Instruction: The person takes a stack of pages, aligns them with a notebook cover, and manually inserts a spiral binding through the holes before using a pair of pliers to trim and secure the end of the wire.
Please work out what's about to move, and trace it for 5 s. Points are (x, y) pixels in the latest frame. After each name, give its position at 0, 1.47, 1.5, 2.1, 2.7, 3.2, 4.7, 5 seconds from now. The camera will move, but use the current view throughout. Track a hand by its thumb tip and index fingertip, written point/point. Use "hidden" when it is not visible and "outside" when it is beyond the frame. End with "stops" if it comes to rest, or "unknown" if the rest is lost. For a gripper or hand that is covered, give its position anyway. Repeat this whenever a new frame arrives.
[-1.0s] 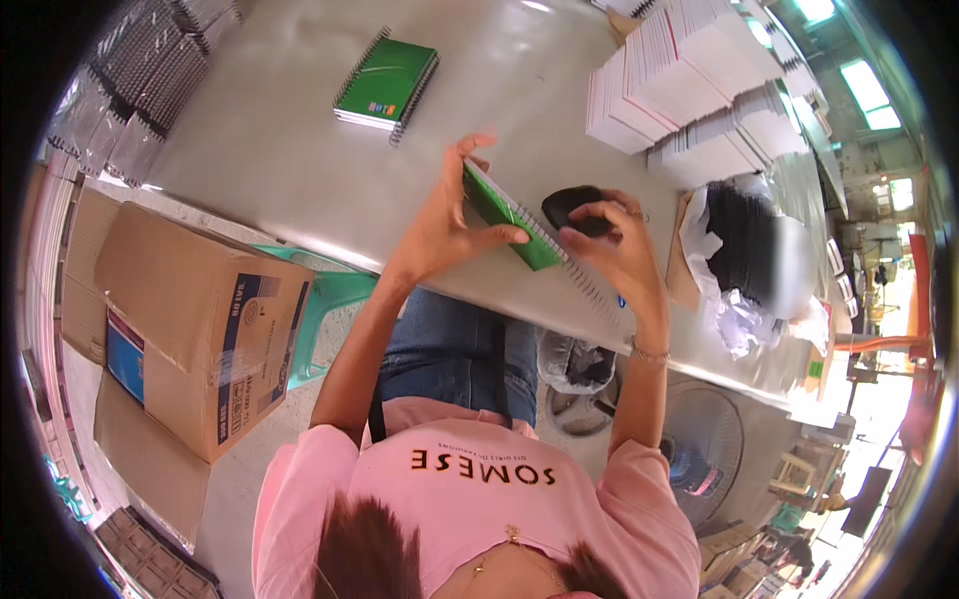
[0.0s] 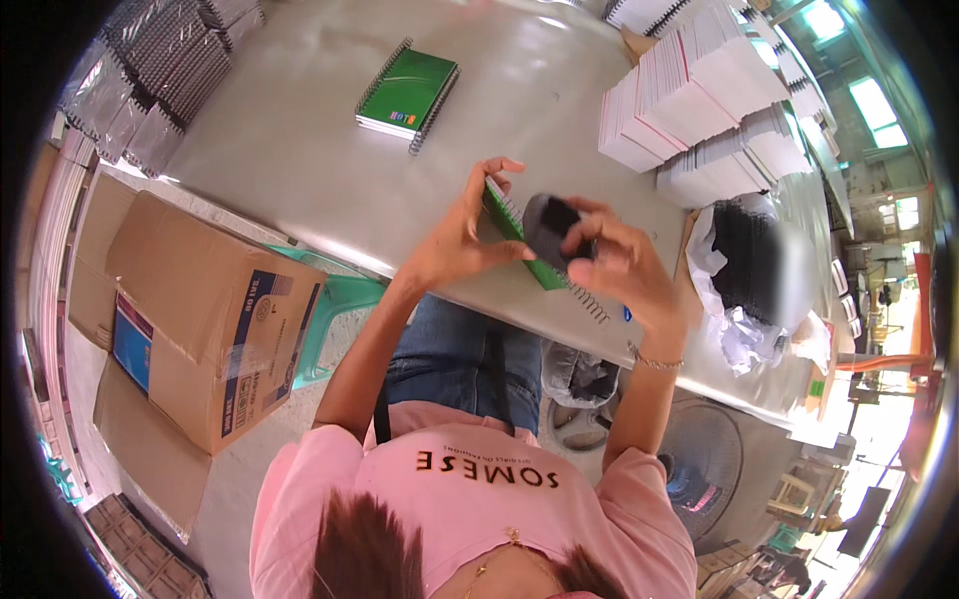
green spiral notebook: (520, 240) (563, 227) (562, 228) (560, 222) (407, 50) (413, 88) stops
black curved tapping tool: (554, 231) (607, 192) stops
blue-handled pliers: (626, 313) (519, 262) (516, 262) (521, 283) (647, 264) stops
left hand: (532, 258)/(516, 168) (505, 212)/(523, 197) (503, 213)/(523, 197) (507, 217)/(522, 199) outside (443, 59)/(461, 48) (394, 134)/(390, 80) (390, 133)/(389, 82)
right hand: (575, 264)/(571, 244) (503, 293)/(536, 242) (501, 291)/(534, 240) (548, 282)/(521, 255) (637, 274)/(656, 250) stops

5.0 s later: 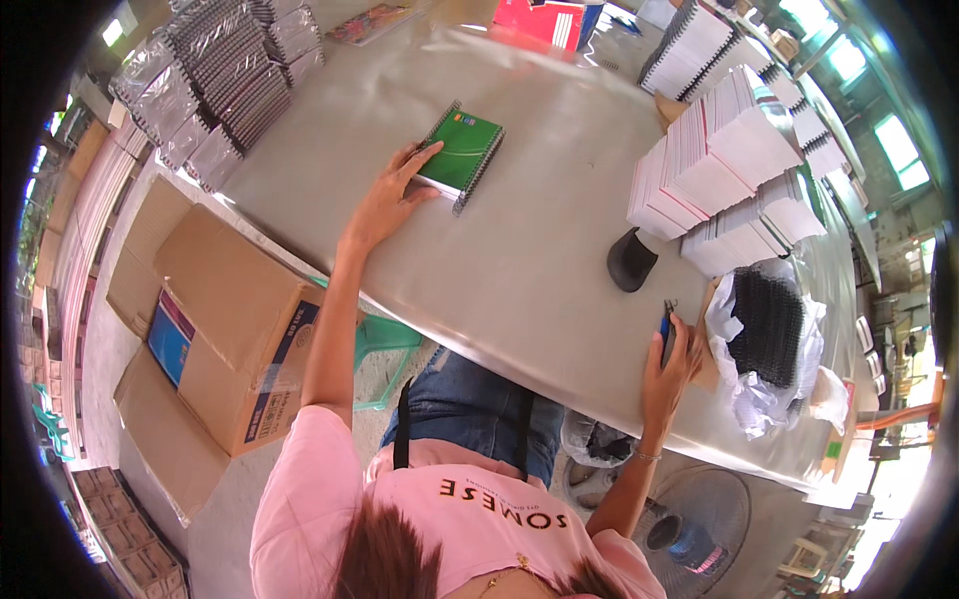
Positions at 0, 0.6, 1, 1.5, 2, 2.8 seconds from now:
left hand: (437, 191)/(438, 143) (437, 193)/(422, 129) (435, 195)/(411, 131) (417, 183)/(405, 145) (379, 162)/(356, 130) (548, 284)/(555, 229)
right hand: (658, 338)/(675, 317) (717, 326)/(724, 312) (839, 291)/(844, 278) (841, 248)/(841, 235) (816, 200)/(805, 211) (818, 240)/(818, 210)

